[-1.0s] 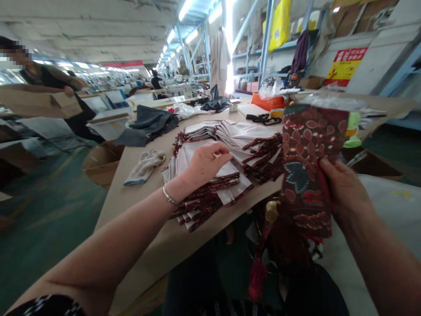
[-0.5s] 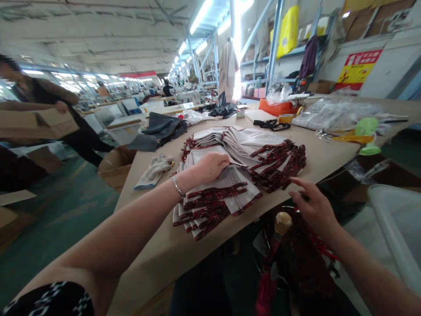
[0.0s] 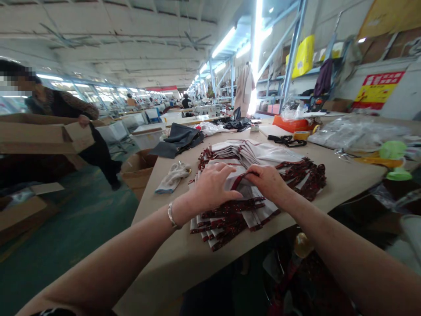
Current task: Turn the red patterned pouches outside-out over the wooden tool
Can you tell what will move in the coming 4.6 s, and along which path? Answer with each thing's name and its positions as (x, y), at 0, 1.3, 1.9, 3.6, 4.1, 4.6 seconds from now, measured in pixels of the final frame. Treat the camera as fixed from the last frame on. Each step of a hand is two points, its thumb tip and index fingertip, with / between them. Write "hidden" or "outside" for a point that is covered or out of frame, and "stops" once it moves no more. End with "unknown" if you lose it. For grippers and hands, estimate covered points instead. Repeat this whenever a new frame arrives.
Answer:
red patterned pouch: (229, 176) (244, 204) (306, 296) (288, 237) (308, 242) hidden
left hand: (240, 192)/(237, 172) (233, 236)/(241, 235) (302, 290)/(289, 296) (277, 235)/(279, 233) (288, 240)/(288, 252) (213, 207)/(216, 203)
right hand: (246, 175)/(245, 178) (286, 221)/(273, 210) (321, 283)/(313, 285) (311, 261)/(305, 247) (313, 241)/(307, 231) unknown

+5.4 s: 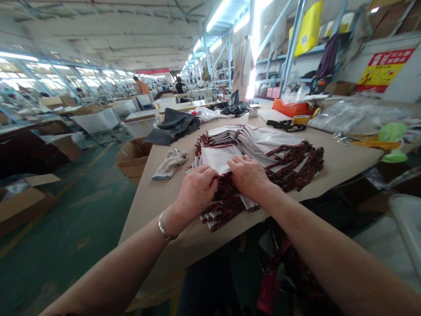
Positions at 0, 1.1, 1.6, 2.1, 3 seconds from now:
red patterned pouch: (221, 161) (301, 223) (293, 236) (273, 235) hidden
left hand: (212, 178)/(217, 180) (288, 204)/(289, 210) unknown
right hand: (235, 170)/(230, 168) (316, 201)/(305, 205) (293, 225)/(283, 233) (303, 240)/(294, 228) unknown

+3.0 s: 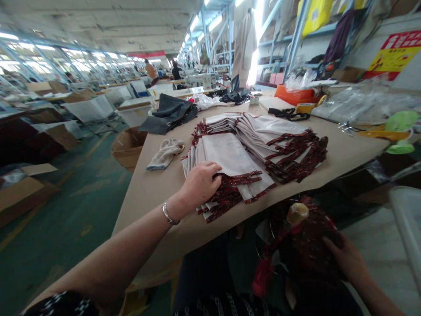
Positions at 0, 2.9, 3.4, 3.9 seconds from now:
red patterned pouch: (227, 155) (275, 227) (291, 241) (308, 254)
left hand: (219, 176)/(222, 173) (265, 222)/(266, 222) (241, 202)/(243, 198) (203, 187)/(209, 185)

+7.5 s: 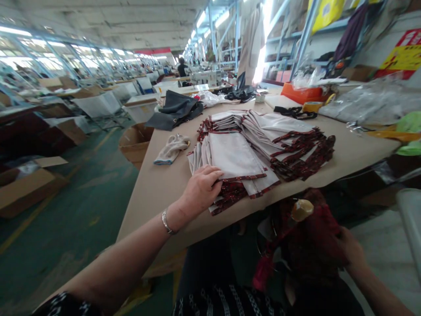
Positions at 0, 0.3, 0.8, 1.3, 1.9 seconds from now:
red patterned pouch: (234, 156) (232, 157) (230, 157) (226, 149) (231, 155)
left hand: (220, 181)/(226, 176) (223, 179)/(224, 180) (221, 180)/(221, 185) (213, 170)/(216, 172) (213, 177)/(217, 178)

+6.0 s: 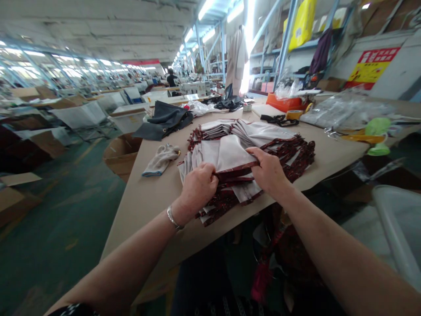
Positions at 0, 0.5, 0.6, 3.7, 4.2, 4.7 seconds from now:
red patterned pouch: (227, 156) (248, 189) (251, 197) (342, 183) (299, 254) hidden
left hand: (210, 175)/(213, 175) (256, 211)/(252, 211) (272, 231)/(269, 234) (212, 168)/(214, 164) (211, 179)/(216, 180) (207, 170)/(211, 171)
right hand: (254, 164)/(244, 151) (280, 228)/(278, 226) (296, 236)/(289, 234) (347, 179)/(340, 179) (315, 198)/(316, 193) (254, 159)/(248, 155)

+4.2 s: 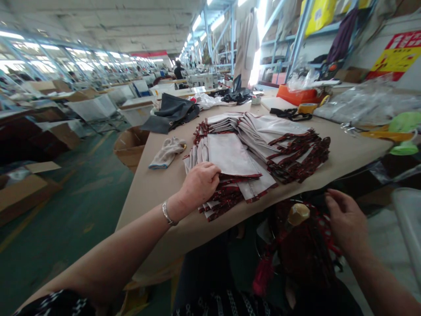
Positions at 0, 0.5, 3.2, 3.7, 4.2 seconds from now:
red patterned pouch: (230, 155) (231, 149) (281, 234) (351, 170) (311, 257)
left hand: (216, 174)/(222, 175) (213, 165)/(216, 166) (270, 229)/(272, 233) (267, 181)/(270, 174) (219, 176)/(226, 170)
right hand: (328, 199)/(328, 193) (262, 155)/(256, 150) unknown

